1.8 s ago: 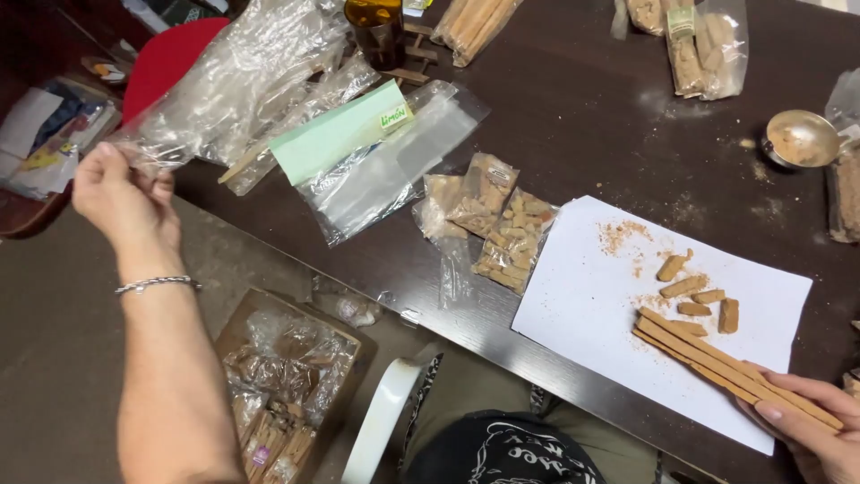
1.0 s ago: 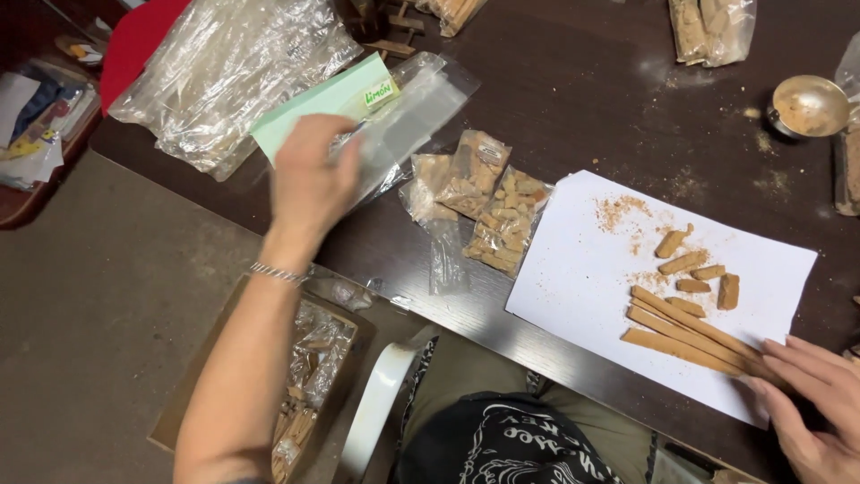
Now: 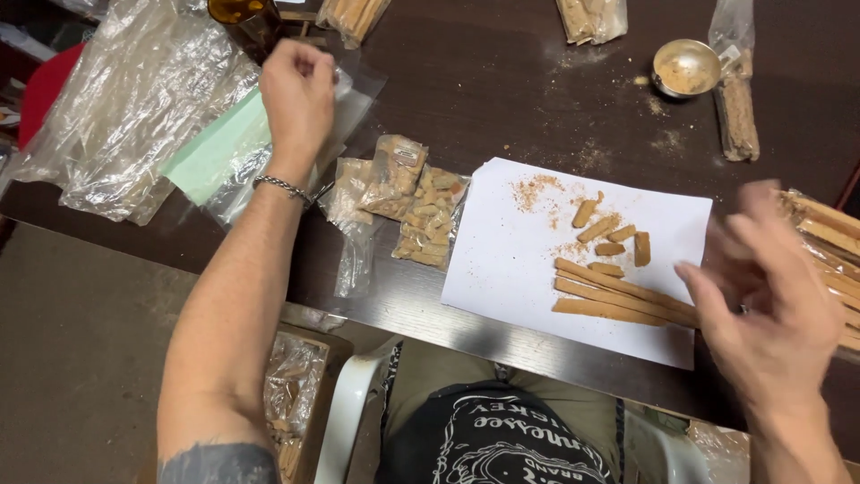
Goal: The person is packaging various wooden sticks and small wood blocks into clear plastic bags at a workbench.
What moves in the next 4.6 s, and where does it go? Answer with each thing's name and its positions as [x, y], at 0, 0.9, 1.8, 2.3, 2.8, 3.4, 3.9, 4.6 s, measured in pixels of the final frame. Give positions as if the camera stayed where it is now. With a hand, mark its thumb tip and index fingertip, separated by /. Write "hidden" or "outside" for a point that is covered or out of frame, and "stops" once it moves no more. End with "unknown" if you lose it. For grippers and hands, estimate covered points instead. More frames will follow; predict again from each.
bunch of long wooden sticks: [629, 292] [629, 292] [629, 292] [629, 292] [629, 292] [631, 295] [680, 270] outside
narrow clear plastic bag: [312, 145] [640, 260] [667, 450] [660, 446] [680, 454] outside outside [726, 366]
left hand: [325, 57]/[328, 64] [564, 267]/[561, 276] [646, 450]/[623, 449] [641, 448]/[603, 445] [649, 454]/[616, 447] [642, 296]/[658, 314] [697, 296]/[687, 283] outside
right hand: [683, 266]/[739, 217] [822, 228]/[808, 217] [699, 460]/[671, 436] [685, 446]/[664, 428] [697, 476]/[684, 467] outside outside [785, 399]/[757, 379]

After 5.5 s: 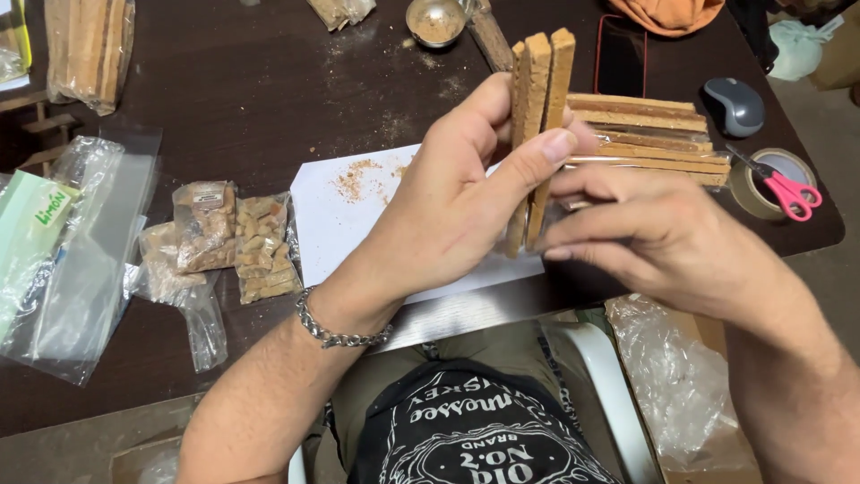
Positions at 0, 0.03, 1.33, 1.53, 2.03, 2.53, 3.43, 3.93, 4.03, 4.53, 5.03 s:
bunch of long wooden sticks: [536, 134] [539, 140] [593, 133] [595, 165] [623, 217] [594, 225] [580, 228] [586, 220] [589, 217] [575, 234] [601, 224]
single shorter wooden stick: [465, 257] [465, 257] [465, 257] [467, 256] [471, 255] [474, 100] [606, 130] [533, 239] [534, 241] [518, 264] [548, 253]
narrow clear plastic bag: [527, 255] [527, 256] [588, 121] [594, 150] [636, 195] [589, 208] [576, 206] [584, 202] [591, 194] [591, 212] [603, 203]
left hand: [565, 140]/[573, 118] [566, 142]/[578, 112] [559, 139]/[549, 152] [566, 160]/[548, 172] [435, 283]/[439, 272] [366, 66]/outside [630, 83]/[628, 60] [631, 164]/[625, 91] [628, 181]/[614, 135] [634, 144]/[603, 165] [437, 185]/[439, 185]

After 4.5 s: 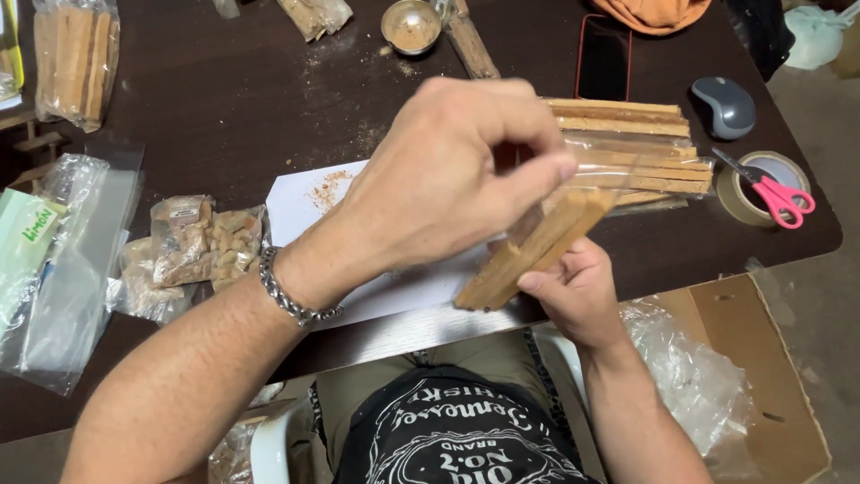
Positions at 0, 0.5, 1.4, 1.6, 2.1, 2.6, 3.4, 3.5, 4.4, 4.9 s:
bunch of long wooden sticks: [542, 246] [572, 235] [529, 240] [521, 248] [547, 239] [536, 251] [568, 258] [584, 266] [551, 271] [548, 265]
single shorter wooden stick: [486, 276] [520, 262] [490, 272] [486, 278] [503, 272] [491, 286] [515, 283] [533, 292] [507, 297] [503, 290]
narrow clear plastic bag: [548, 226] [575, 212] [519, 220] [510, 229] [541, 225] [529, 235] [562, 244] [579, 251] [546, 255] [544, 250]
small wood block: [417, 228] [417, 228] [473, 227] [448, 200] [364, 110] [325, 266] [391, 121] [377, 181] [364, 199] [364, 205]
left hand: [568, 163]/[540, 184] [405, 195]/[407, 195] [453, 217]/[470, 215] [486, 204]/[521, 181] [350, 119]/[361, 94] [318, 270]/[340, 260] [381, 123]/[394, 64] [374, 171]/[408, 145] [369, 202]/[388, 153] [375, 234]/[376, 166]
right hand: [521, 275]/[520, 242] [541, 251]/[549, 222] [504, 259]/[504, 225] [497, 265]/[492, 237] [522, 263]/[522, 227] [518, 278]/[513, 244] [539, 286]/[538, 253] [555, 290]/[555, 259] [530, 293]/[527, 273] [523, 289]/[518, 270]

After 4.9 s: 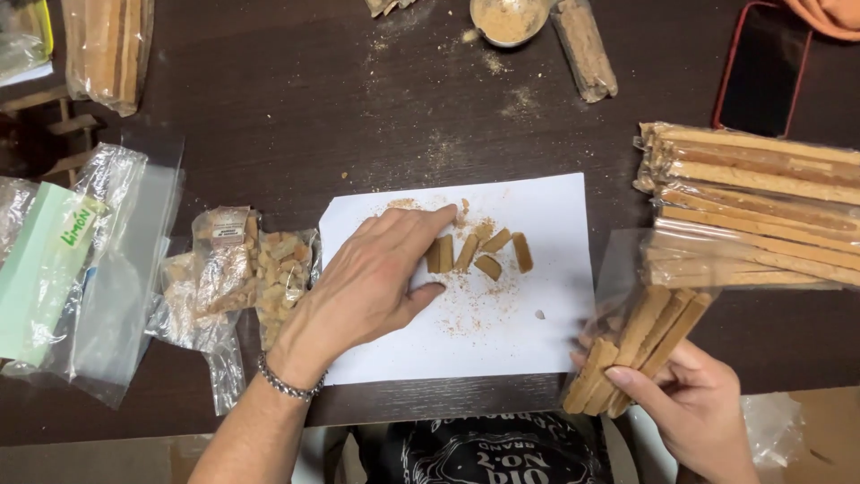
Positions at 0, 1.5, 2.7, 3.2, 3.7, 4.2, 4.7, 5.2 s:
bunch of long wooden sticks: [648, 350] [651, 356] [613, 354] [574, 376] [577, 386] [586, 382] [613, 384] [636, 374]
single shorter wooden stick: [590, 376] [590, 385] [568, 385] [541, 403] [542, 415] [546, 407] [565, 405] [572, 398]
narrow clear plastic bag: [645, 329] [650, 336] [608, 337] [571, 357] [572, 370] [581, 364] [611, 369] [633, 355]
small wood block: [521, 251] [521, 251] [484, 303] [551, 266] [569, 343] [593, 375] [651, 430] hidden
left hand: [443, 289]/[454, 210] [454, 284]/[451, 209] [484, 324]/[488, 288] [555, 284]/[569, 231] [572, 343]/[595, 323] [607, 396]/[594, 382] [630, 436]/[682, 416] outside/[742, 315]
right hand: [611, 374]/[605, 344] [613, 384]/[612, 353] [584, 383]/[578, 349] [555, 401]/[547, 358] [556, 411]/[547, 362] [562, 406]/[559, 363] [583, 403]/[578, 362] [595, 397]/[597, 351]

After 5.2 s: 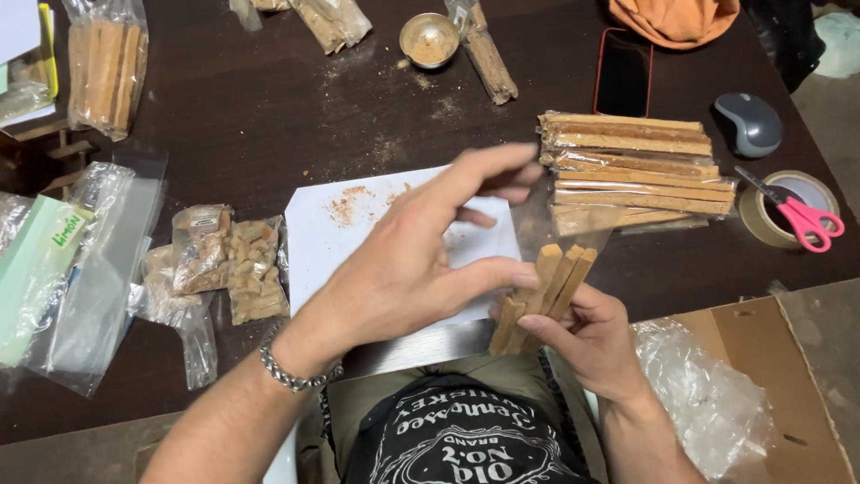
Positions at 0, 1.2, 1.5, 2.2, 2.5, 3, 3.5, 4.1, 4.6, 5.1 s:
bunch of long wooden sticks: [552, 297] [511, 273] [499, 280] [452, 316] [451, 310] [436, 315] [424, 322] [425, 321] [413, 325] [434, 319]
single shorter wooden stick: [505, 327] [469, 284] [459, 285] [426, 305] [424, 297] [414, 303] hidden hidden [388, 319] [404, 314]
narrow clear plastic bag: [548, 282] [517, 260] [508, 266] [468, 311] [463, 306] [454, 312] [447, 313] [448, 312] [438, 316] [455, 312]
left hand: [537, 280]/[538, 153] [459, 293]/[458, 285] [446, 283]/[452, 282] [422, 290]/[424, 297] [415, 292]/[411, 295] [390, 307]/[390, 306] [391, 320]/[389, 322] [392, 345]/[400, 334] [377, 351]/[383, 344] [348, 441]/[346, 436]
right hand: [522, 322]/[521, 285] [503, 263]/[498, 235] [491, 268]/[495, 236] [483, 295]/[473, 270] [481, 285]/[477, 286] [476, 312]/[470, 303] [436, 337]/[429, 320] [441, 347]/[430, 331] [442, 340]/[431, 334] [457, 343]/[436, 331]

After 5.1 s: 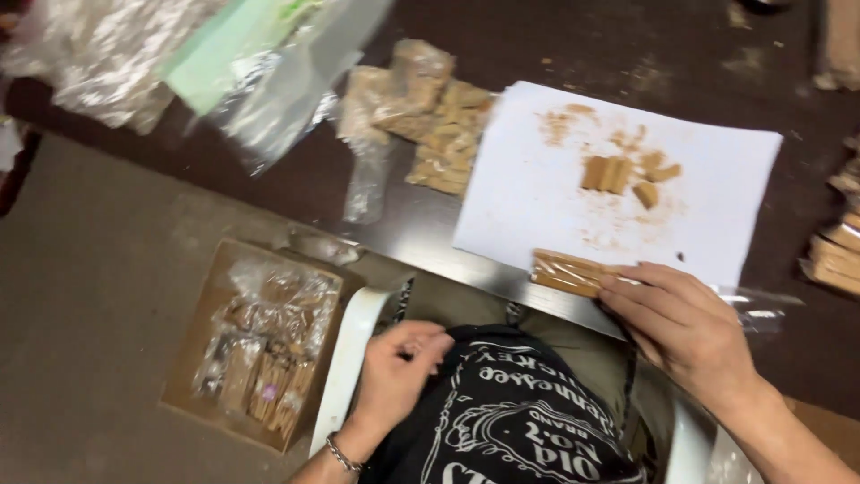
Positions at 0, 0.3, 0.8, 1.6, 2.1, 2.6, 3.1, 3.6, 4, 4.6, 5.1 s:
small piece of clear tape: hidden [324, 263] [343, 241] [355, 256] [354, 265] [370, 285] [477, 277] [586, 268] [570, 269] hidden hidden
left hand: [442, 339]/[442, 334] [325, 271]/[341, 294] [351, 243]/[346, 264] [353, 276]/[354, 253] [351, 271]/[351, 256] [373, 286]/[379, 289] [619, 291]/[635, 264] [577, 263]/[576, 234] [564, 267]/[557, 225] [575, 295]/[584, 273] [591, 322]/[618, 291]

